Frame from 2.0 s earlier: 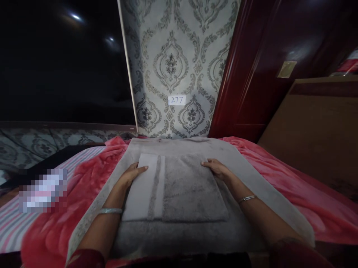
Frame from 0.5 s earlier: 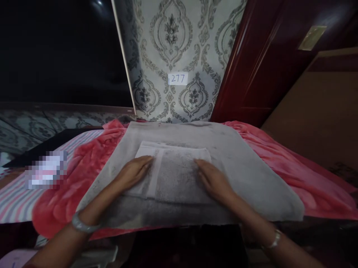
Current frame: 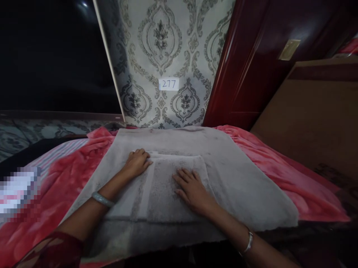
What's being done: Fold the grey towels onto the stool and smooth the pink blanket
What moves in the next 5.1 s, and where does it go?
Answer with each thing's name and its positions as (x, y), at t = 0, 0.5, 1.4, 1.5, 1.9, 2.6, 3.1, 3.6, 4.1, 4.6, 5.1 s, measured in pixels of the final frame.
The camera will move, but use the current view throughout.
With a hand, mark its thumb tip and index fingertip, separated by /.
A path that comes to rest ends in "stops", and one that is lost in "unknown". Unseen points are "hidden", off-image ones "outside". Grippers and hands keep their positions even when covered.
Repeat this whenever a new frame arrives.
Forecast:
small grey towel with pale stripes: (161, 186) (164, 190) (163, 186) (163, 186) (171, 185) (169, 185) (164, 184) (168, 182) (166, 182) (165, 184) (164, 184)
left hand: (150, 162)/(150, 160) (159, 161)/(157, 159) (162, 167)/(163, 157) (162, 173)/(164, 160) (161, 176)/(163, 159) (158, 169)/(160, 158) (150, 171)/(151, 160) (151, 170)/(153, 160) (152, 170)/(152, 159) (152, 164)/(152, 156) (156, 158)/(157, 152)
right hand: (176, 191)/(172, 177) (186, 183)/(187, 168) (167, 189)/(169, 171) (172, 185)/(174, 168) (188, 178)/(190, 163) (190, 177)/(194, 163) (152, 180)/(153, 166) (193, 168)/(196, 158) (176, 195)/(181, 178) (180, 171)/(181, 159) (175, 160)/(180, 152)

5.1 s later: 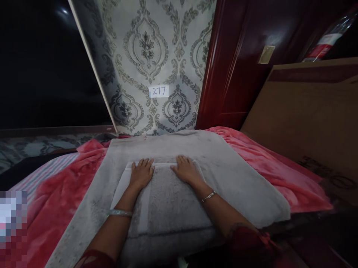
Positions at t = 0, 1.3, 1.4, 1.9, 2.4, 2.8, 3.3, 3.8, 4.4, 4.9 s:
left hand: (152, 167)/(152, 160) (150, 182)/(149, 171) stops
right hand: (171, 167)/(176, 158) (196, 200)/(198, 183) (185, 204)/(186, 185) (184, 222)/(188, 196) (156, 192)/(156, 174) (184, 171)/(187, 160) (191, 168)/(195, 157) (190, 164)/(190, 161) (188, 167)/(188, 166) (192, 166)/(190, 162)

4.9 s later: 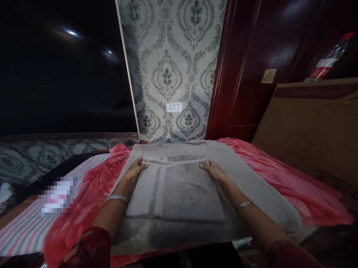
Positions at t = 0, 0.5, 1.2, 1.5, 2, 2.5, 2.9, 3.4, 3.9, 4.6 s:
small grey towel with pale stripes: (175, 187) (176, 191) (174, 149) (178, 179) (179, 189) stops
right hand: (200, 167)/(199, 164) (198, 169)/(199, 169) (209, 140)/(210, 134) (226, 189)/(218, 181) (178, 202)/(177, 185) (213, 204)/(213, 190) (172, 209)/(172, 191) (195, 192)/(193, 178) (183, 175)/(185, 165) (202, 171)/(206, 162)

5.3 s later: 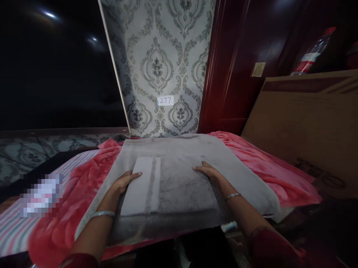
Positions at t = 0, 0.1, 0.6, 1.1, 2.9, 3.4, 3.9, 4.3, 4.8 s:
small grey towel with pale stripes: (169, 184) (169, 184) (172, 175) (186, 174) (220, 169) outside outside outside outside
left hand: (145, 174)/(143, 174) (144, 176)/(142, 175) (144, 163)/(143, 159) (160, 153)/(161, 149) unknown
right hand: (193, 168)/(194, 165) (193, 170)/(193, 165) (204, 159)/(203, 155) unknown

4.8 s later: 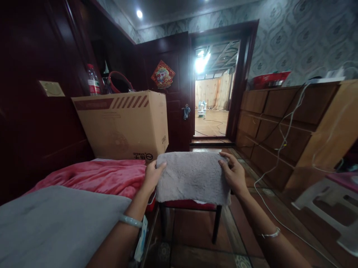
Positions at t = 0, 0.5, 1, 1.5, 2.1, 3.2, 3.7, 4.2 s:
small grey towel with pale stripes: (193, 176) (193, 176) (194, 174) (194, 172) (192, 169) (169, 190) hidden hidden
left hand: (166, 163)/(164, 163) (160, 160)/(156, 156) (183, 174)/(180, 154) (179, 176)/(180, 154) (170, 175)/(173, 153) unknown
right hand: (220, 160)/(219, 155) (222, 158)/(221, 153) (200, 176)/(196, 152) (202, 175)/(197, 152) (216, 175)/(203, 155) outside outside outside

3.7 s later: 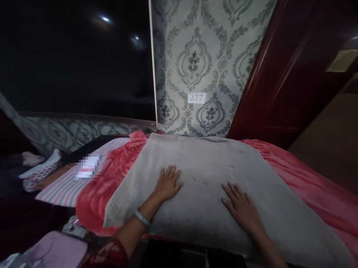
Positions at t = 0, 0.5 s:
left hand: (182, 184)/(180, 171) (138, 170)/(135, 163)

